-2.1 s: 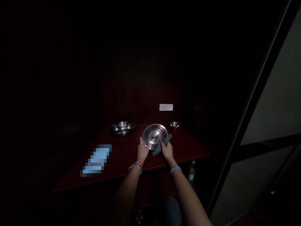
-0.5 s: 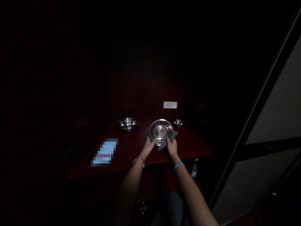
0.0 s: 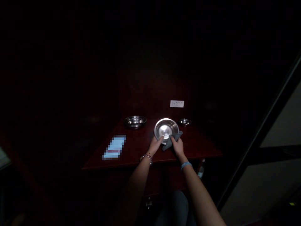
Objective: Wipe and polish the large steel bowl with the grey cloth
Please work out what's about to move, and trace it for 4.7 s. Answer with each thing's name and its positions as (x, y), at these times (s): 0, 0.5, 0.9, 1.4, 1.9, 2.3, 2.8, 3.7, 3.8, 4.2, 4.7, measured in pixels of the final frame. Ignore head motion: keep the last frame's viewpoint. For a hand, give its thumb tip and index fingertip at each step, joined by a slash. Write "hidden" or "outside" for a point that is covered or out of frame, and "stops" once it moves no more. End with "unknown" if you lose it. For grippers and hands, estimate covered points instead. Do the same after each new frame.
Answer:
left hand: (163, 136)/(160, 130) (161, 137)/(158, 130) (159, 133)/(160, 131) (167, 138)/(159, 130) (157, 132)/(156, 127) (166, 138)/(159, 129) (159, 133)/(159, 129) (159, 133)/(157, 128) (159, 132)/(159, 129) (167, 138)/(158, 129) unknown

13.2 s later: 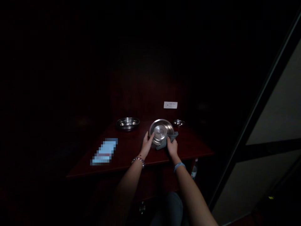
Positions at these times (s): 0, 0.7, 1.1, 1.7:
left hand: (154, 132)/(154, 130) (159, 137)/(154, 130) (151, 131)/(153, 131) (158, 137)/(154, 130)

